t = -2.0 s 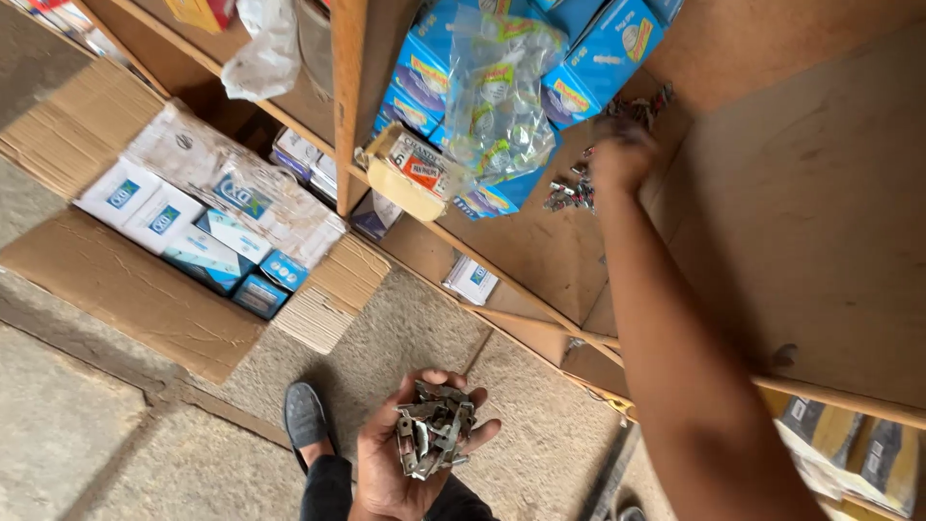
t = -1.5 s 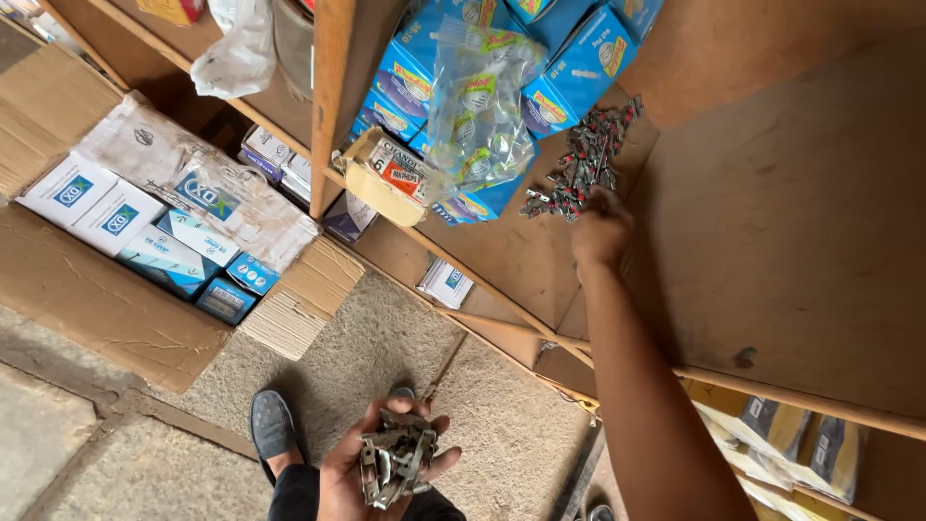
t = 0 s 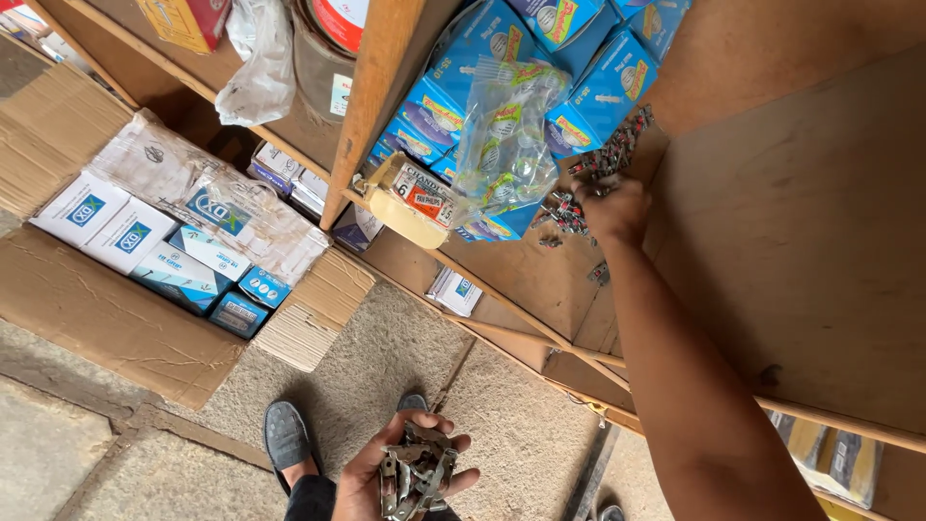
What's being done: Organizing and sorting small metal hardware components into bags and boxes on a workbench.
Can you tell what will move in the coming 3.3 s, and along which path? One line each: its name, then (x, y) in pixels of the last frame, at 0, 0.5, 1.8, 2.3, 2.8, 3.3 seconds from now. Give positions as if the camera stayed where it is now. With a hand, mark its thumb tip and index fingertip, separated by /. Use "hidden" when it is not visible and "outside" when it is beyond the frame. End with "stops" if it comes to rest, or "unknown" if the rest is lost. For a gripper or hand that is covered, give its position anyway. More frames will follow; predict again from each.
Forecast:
large handful of silver metal brackets: (415, 473) (407, 472) (421, 500) outside outside hidden
small handful of silver metal brackets: (603, 187) (633, 187) (601, 317) outside outside hidden
left hand: (387, 423)/(427, 421) (380, 420)/(418, 424) (389, 472)/(431, 481) outside outside unknown
right hand: (590, 173)/(598, 186) (598, 175)/(607, 190) (621, 270)/(600, 278) outside outside unknown

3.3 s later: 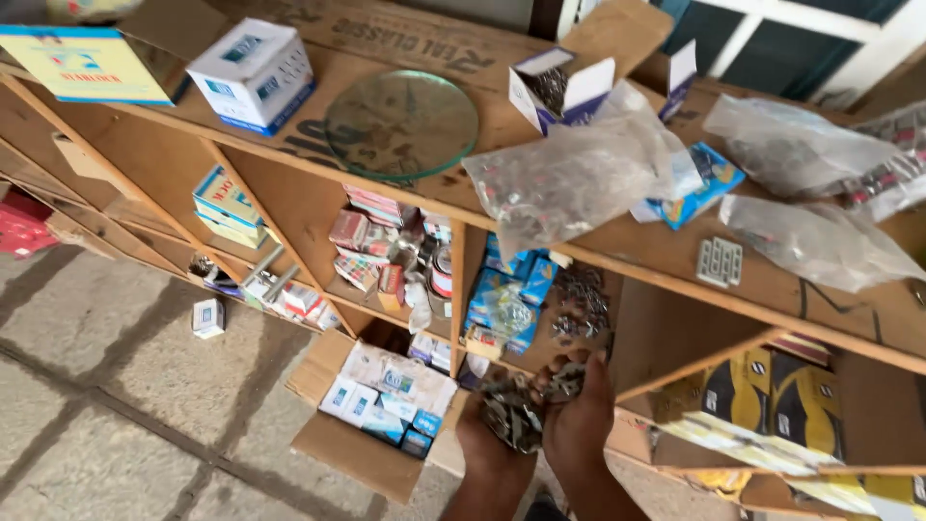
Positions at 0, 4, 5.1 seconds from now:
large handful of silver metal brackets: (511, 412) (450, 134) (450, 134)
left hand: (485, 386)/(508, 372) (462, 385)/(458, 382) (519, 493)/(502, 465)

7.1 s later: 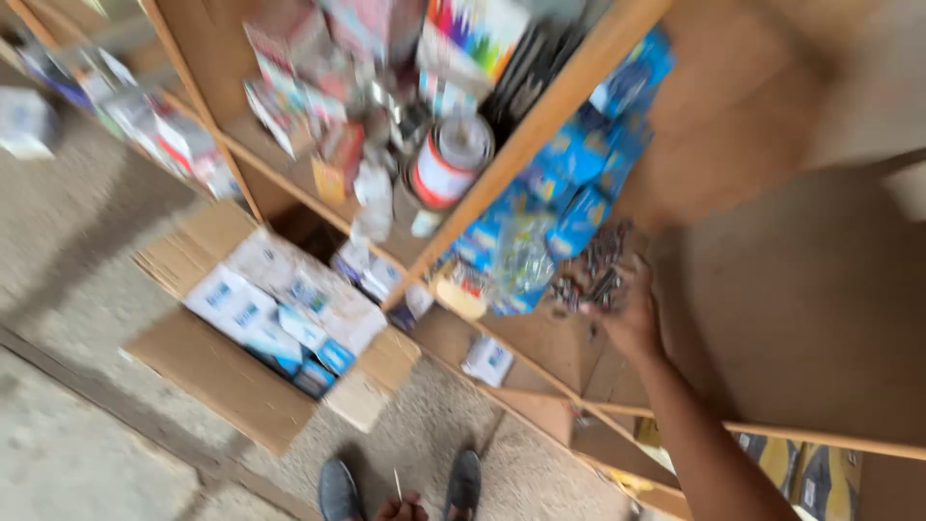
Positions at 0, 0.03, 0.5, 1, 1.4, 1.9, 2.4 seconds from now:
dark flat metal strip: (603, 289) (606, 288) outside hidden hidden hidden hidden
left hand: (414, 490)/(424, 484) (413, 482)/(424, 478) outside (486, 491)/(499, 517) (584, 396)/(593, 379) unknown
right hand: (585, 321)/(625, 264) (585, 319)/(630, 260) outside outside outside outside outside

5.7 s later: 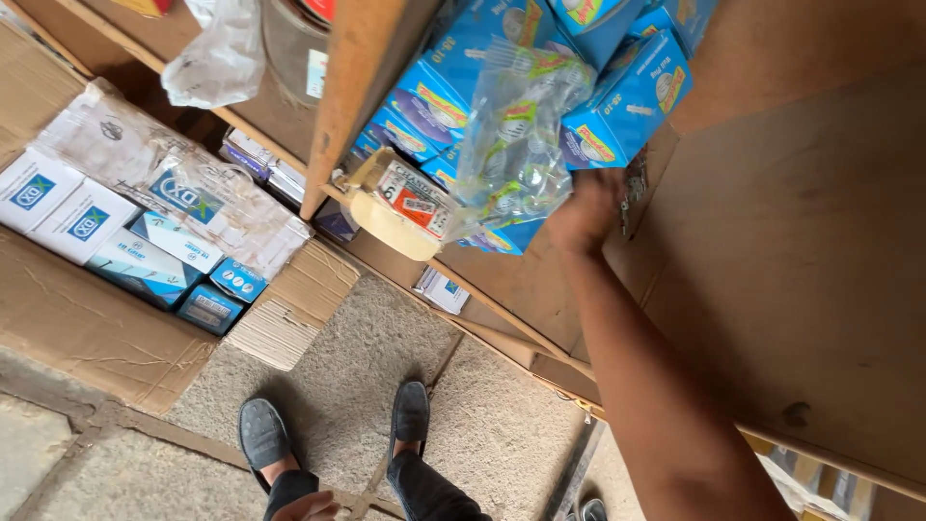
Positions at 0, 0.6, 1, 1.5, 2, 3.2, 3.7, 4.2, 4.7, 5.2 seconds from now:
handful of red and silver roller catches: hidden hidden hidden hidden hidden (668, 176) (776, 317) hidden hidden hidden
right hand: (576, 169)/(595, 140) (627, 146)/(637, 132) (635, 152)/(640, 138) (604, 158)/(601, 147) (600, 159)/(609, 146) (749, 162)/(745, 130) outside unknown

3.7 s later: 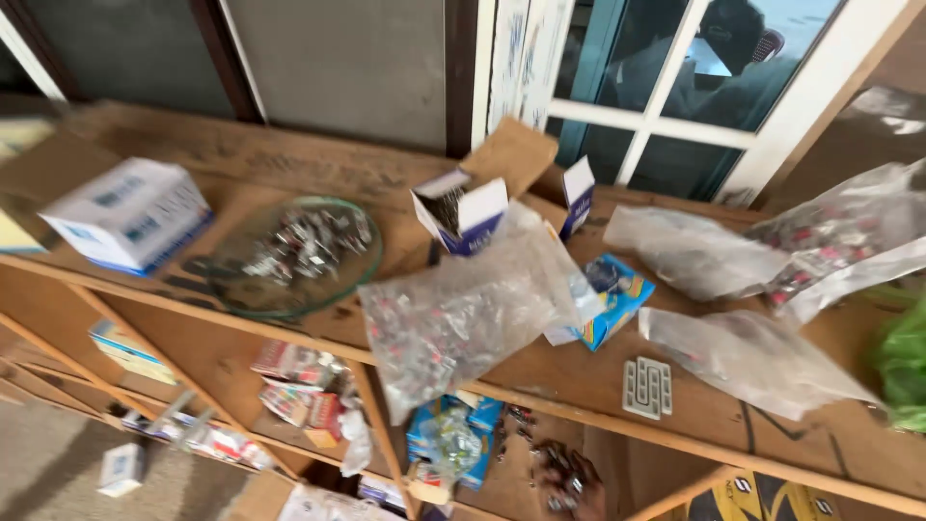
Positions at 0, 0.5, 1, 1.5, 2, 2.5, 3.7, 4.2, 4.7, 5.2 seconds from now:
handful of red and silver roller catches: (564, 475) (537, 375) (493, 212) (485, 287) (470, 309) (470, 309) hidden hidden hidden hidden
clear plastic bag of metal catches: (463, 311) (463, 311) (460, 319) (462, 318) (421, 305) (407, 308) (426, 282) stops

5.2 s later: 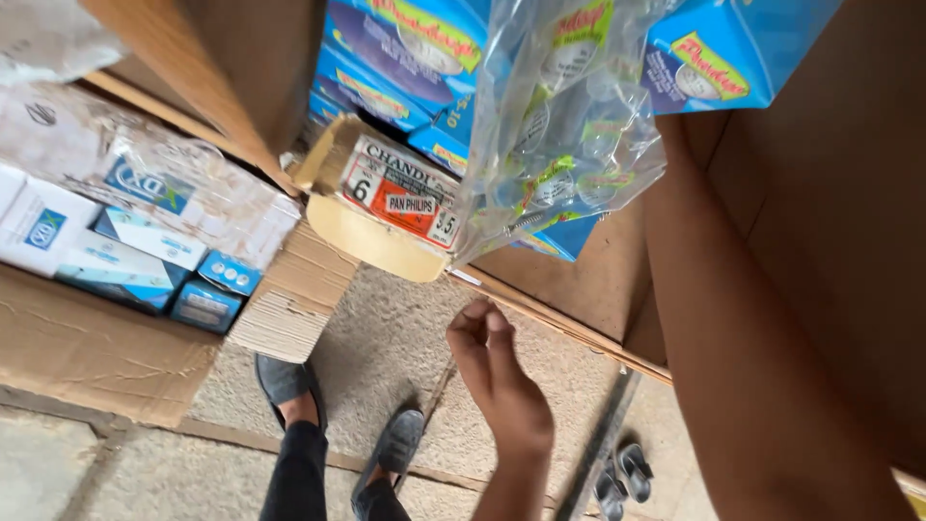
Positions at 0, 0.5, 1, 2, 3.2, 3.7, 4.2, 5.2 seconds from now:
handful of red and silver roller catches: outside outside (823, 361) (621, 185) hidden hidden hidden hidden
left hand: (502, 310)/(492, 297) (480, 361)/(462, 331) (706, 223)/(655, 176) (673, 186)/(699, 128) unknown
right hand: (631, 100)/(617, 86) (642, 186)/(676, 148) (624, 207)/(627, 151) (656, 203)/(637, 189) outside unknown

